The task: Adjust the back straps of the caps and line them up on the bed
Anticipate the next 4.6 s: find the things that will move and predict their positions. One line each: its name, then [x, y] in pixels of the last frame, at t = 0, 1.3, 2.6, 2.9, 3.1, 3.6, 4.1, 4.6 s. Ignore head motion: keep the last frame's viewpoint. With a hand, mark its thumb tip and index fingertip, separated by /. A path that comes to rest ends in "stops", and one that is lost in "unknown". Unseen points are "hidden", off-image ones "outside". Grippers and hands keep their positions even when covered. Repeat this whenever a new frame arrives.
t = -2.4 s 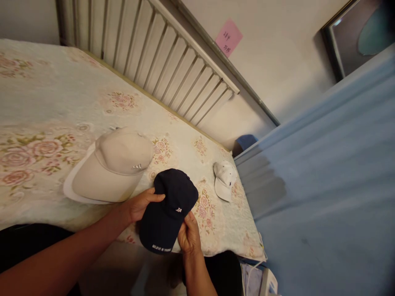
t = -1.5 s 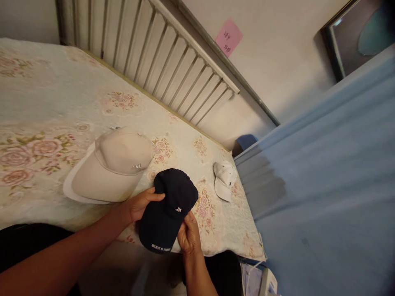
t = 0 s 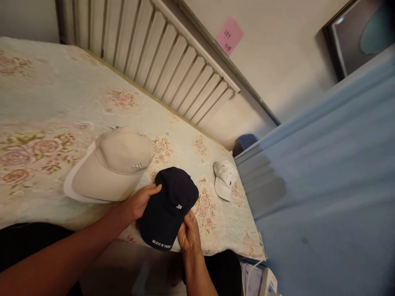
navy baseball cap: [169, 206] [169, 206] [171, 198] [170, 196] [170, 191] [170, 199] [171, 195] [168, 202]
left hand: [164, 187]/[172, 187] [165, 188]/[173, 187] [169, 196]/[174, 192] [170, 197]/[173, 195] [169, 196]/[171, 197] [167, 195]/[173, 192] unknown
right hand: [185, 213]/[185, 199] [181, 213]/[184, 198] [185, 208]/[188, 201] [165, 221]/[174, 202] [157, 222]/[163, 201] [176, 213]/[184, 195] [152, 211]/[158, 189] [168, 206]/[174, 188]

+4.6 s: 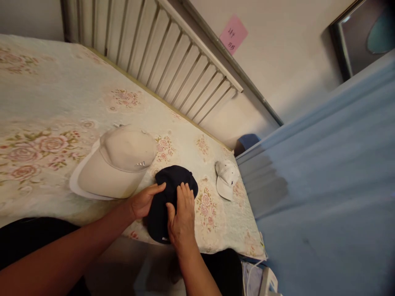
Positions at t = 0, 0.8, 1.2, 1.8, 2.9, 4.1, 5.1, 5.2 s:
navy baseball cap: [171, 200] [168, 204] [168, 204] [170, 201] [171, 201] [195, 206] [215, 216] [216, 217]
left hand: [168, 186]/[176, 189] [167, 196]/[174, 189] [165, 198]/[171, 192] [166, 180]/[173, 183] [166, 194]/[165, 193] [202, 212]/[202, 208] [216, 196]/[222, 192] [218, 199]/[223, 197]
right hand: [171, 203]/[177, 186] [173, 199]/[181, 182] [161, 201]/[167, 184] [156, 205]/[162, 185] [151, 204]/[155, 184] [192, 218]/[201, 197] [213, 228]/[226, 206] [211, 234]/[226, 210]

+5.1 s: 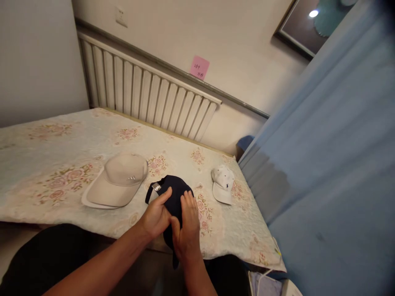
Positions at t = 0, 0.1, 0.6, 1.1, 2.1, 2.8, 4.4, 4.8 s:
navy baseball cap: [174, 206] [173, 206] [177, 208] [174, 209] [162, 218] [158, 220] [157, 225] [163, 222]
left hand: [174, 190]/[183, 187] [177, 192]/[183, 191] [175, 194]/[184, 188] [168, 195]/[178, 188] [153, 203]/[164, 196] [147, 202]/[154, 198] [149, 200]/[153, 198] [144, 198]/[149, 193]
right hand: [173, 216]/[182, 196] [169, 219]/[178, 198] [183, 215]/[190, 197] [182, 221]/[191, 203] [169, 234]/[172, 214] [177, 228]/[182, 212] unknown

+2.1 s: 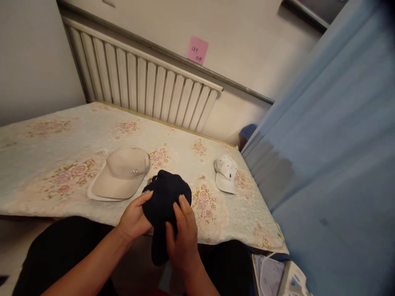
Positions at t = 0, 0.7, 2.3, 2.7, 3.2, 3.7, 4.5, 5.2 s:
navy baseball cap: [165, 209] [161, 211] [160, 215] [167, 212] [173, 210] [173, 210] [167, 213] [164, 225]
left hand: [155, 195]/[166, 187] [149, 193]/[156, 190] [151, 192]/[155, 190] [146, 190]/[150, 185] [147, 191]/[159, 185] [152, 195]/[158, 187] [147, 200]/[148, 193] [148, 204]/[148, 198]
right hand: [172, 224]/[174, 204] [181, 218]/[185, 202] unknown

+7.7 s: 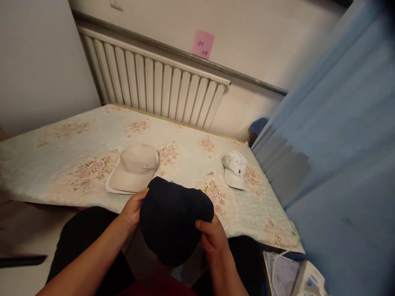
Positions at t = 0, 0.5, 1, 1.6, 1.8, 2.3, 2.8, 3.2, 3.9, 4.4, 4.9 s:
navy baseball cap: [173, 220] [170, 226] [169, 229] [172, 234] [172, 234] [171, 235] [174, 227] [178, 225] [190, 193] [187, 204] [186, 210]
left hand: [153, 195]/[155, 187] [152, 195]/[152, 195] [151, 196]/[153, 192] [142, 208]/[158, 199] [143, 211]/[152, 201] [138, 213]/[148, 204] [150, 199]/[160, 193] [162, 203]/[168, 197] [172, 177]/[180, 171] [182, 192]/[178, 195] [183, 203]/[179, 201]
right hand: [194, 224]/[197, 202] [193, 238]/[195, 211] [191, 244]/[193, 219] [198, 238]/[201, 211] [197, 237]/[200, 213] [198, 236]/[200, 211] [203, 227]/[204, 203] [207, 209]/[209, 197] [220, 189]/[223, 179] [211, 197]/[213, 196] [206, 213]/[204, 212]

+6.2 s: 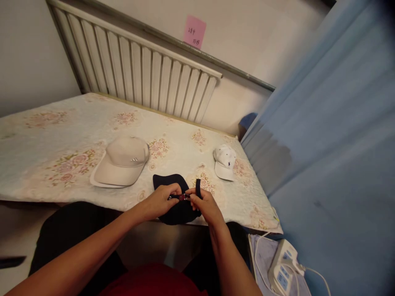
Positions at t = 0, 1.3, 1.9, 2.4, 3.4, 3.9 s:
left hand: [178, 199]/[179, 199] [180, 206]/[181, 205] [174, 200]/[174, 197] [170, 201]/[170, 197] [169, 205]/[170, 200] [170, 206]/[172, 201]
right hand: [190, 195]/[186, 194] [182, 200]/[183, 200] [205, 174]/[203, 172] [186, 188]/[184, 189] [178, 197]/[178, 201] [175, 198]/[175, 203]

